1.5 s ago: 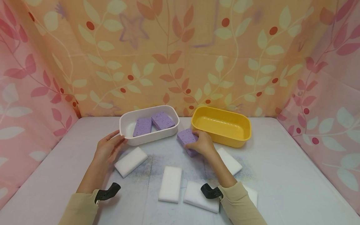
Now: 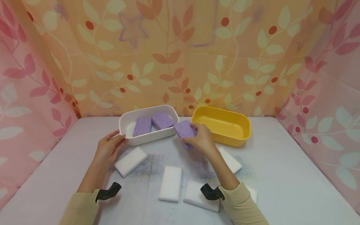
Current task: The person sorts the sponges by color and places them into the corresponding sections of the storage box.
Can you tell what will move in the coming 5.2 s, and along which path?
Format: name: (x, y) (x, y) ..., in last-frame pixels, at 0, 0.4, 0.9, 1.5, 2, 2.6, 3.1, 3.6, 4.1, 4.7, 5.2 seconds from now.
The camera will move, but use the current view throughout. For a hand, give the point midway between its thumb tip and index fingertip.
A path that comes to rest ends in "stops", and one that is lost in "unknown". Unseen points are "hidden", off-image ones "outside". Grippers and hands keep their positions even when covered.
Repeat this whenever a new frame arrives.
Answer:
purple sponge: (186, 133) (180, 129) (168, 125) (150, 121) (143, 119) (140, 120) (141, 123) stops
right hand: (186, 132) (179, 127) (168, 122) (149, 120) (141, 120) (136, 123) (139, 126) (139, 126) (142, 122) (148, 121) (156, 119)

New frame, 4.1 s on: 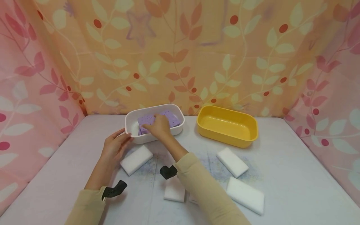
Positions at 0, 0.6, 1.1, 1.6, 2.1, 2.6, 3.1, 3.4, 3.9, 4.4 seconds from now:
left hand: (126, 131) (126, 131) (126, 132) (126, 132) (126, 133) (126, 132) (126, 132) (127, 133) (129, 135) (134, 138)
right hand: (147, 121) (154, 120) (162, 119) (179, 118) (204, 121) (223, 123) (236, 124) (241, 123) (250, 122) (259, 124)

